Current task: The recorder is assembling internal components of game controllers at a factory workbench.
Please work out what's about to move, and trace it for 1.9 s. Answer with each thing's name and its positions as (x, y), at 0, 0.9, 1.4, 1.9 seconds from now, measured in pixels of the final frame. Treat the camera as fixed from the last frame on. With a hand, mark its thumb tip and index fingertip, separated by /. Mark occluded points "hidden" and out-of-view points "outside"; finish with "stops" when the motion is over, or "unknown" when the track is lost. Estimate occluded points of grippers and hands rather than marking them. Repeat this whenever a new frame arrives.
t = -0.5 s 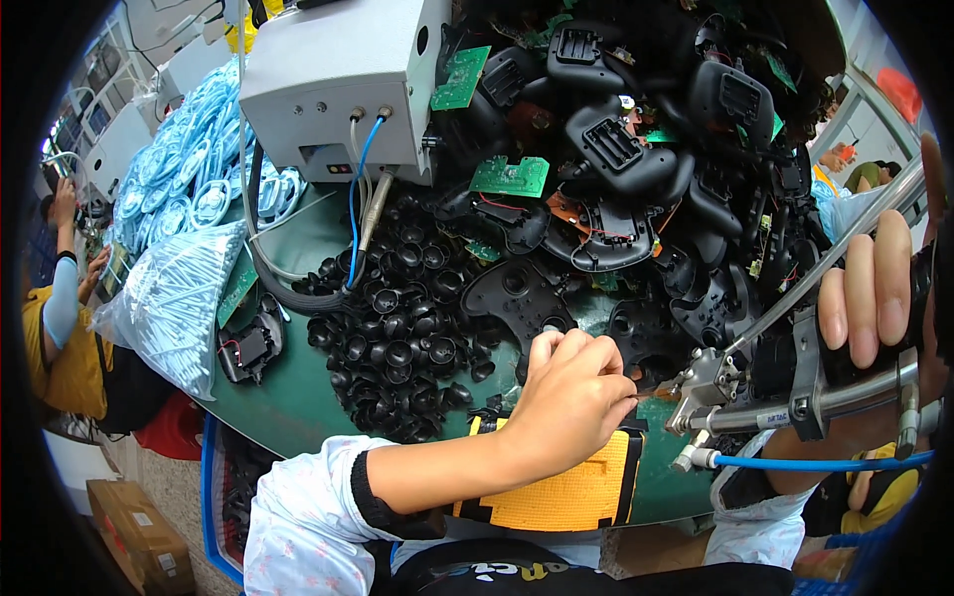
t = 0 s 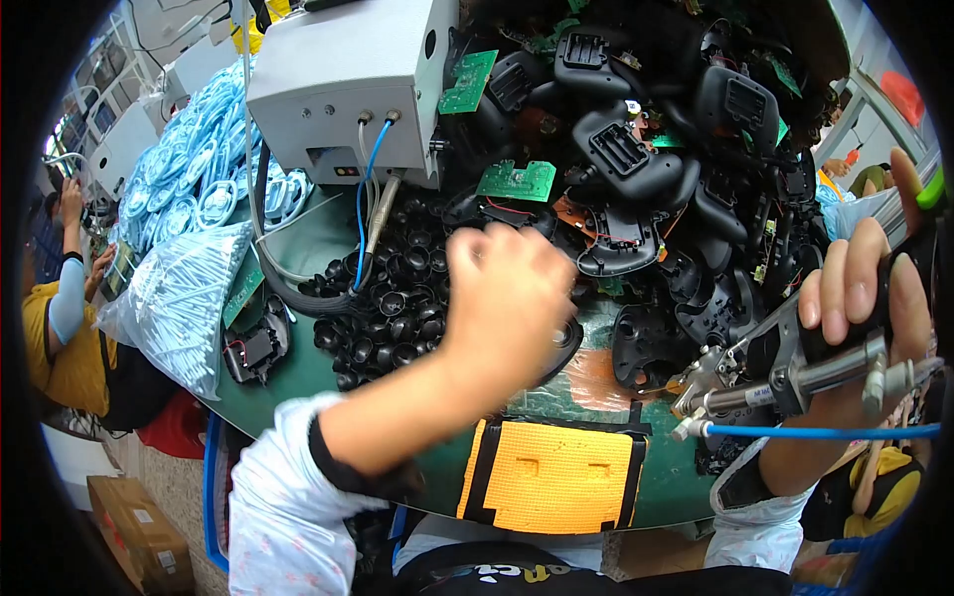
pneumatic screwdriver with blue hose: (835, 346) (869, 249) (857, 261) (842, 251)
black controller back shell: (516, 218) (600, 415) (560, 506) (555, 509)
orange and green circuit board: (516, 180) (535, 361) (540, 436) (556, 428)
left hand: (553, 308)/(566, 265) (540, 437)/(545, 452) (533, 556)/(542, 517) (545, 450)/(532, 407)
right hand: (891, 248)/(863, 160) (877, 193)/(849, 147) (880, 204)/(851, 160) (914, 333)/(923, 267)

